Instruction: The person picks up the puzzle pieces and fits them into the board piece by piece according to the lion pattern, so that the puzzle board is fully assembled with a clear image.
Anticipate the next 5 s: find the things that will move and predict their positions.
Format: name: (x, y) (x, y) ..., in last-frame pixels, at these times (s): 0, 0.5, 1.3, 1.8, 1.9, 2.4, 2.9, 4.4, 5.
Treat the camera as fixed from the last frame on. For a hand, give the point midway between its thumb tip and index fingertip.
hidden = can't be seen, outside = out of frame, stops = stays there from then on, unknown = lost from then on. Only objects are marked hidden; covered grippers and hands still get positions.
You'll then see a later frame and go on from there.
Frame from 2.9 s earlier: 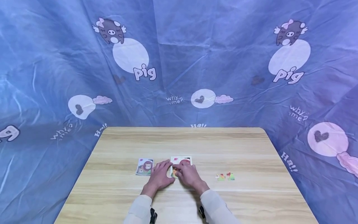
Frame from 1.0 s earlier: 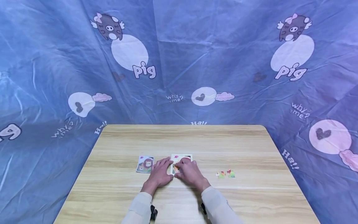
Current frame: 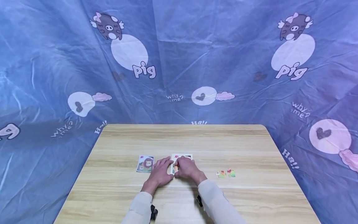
right hand: (178, 173) (178, 172) (186, 168) (178, 170) (178, 171) (179, 172) (180, 173) stops

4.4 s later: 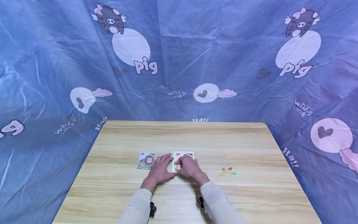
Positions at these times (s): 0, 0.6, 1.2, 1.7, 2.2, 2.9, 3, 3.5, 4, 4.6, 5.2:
right hand: (180, 171) (182, 170) (182, 166) (179, 168) (178, 171) (178, 167) (178, 167) (178, 169) (179, 169) (183, 171) (197, 171)

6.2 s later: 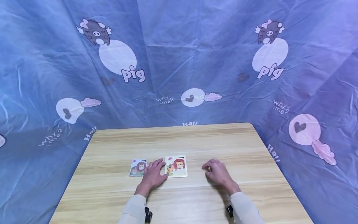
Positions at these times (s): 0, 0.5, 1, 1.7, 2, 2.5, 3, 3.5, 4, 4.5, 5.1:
yellow-green puzzle piece with white tab: (212, 170) (212, 170) (212, 170) (213, 173) (213, 172) (212, 171) (198, 166) (184, 167) (176, 169) stops
right hand: (208, 173) (212, 174) (216, 174) (218, 176) (218, 177) (216, 174) (202, 168) (189, 168) (180, 170) (179, 170) (177, 171)

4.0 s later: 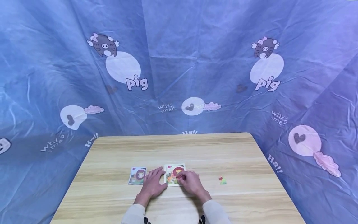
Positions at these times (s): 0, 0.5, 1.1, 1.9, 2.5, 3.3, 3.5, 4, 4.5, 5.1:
right hand: (180, 181) (179, 181) (177, 182) (177, 184) (186, 183) (213, 182) (218, 182) (229, 184) (230, 187) (229, 184)

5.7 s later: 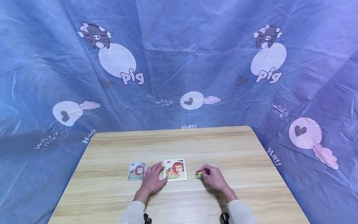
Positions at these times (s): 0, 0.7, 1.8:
green and red corner puzzle piece: (199, 175) (184, 174) (180, 175)
right hand: (205, 176) (189, 175) (183, 175)

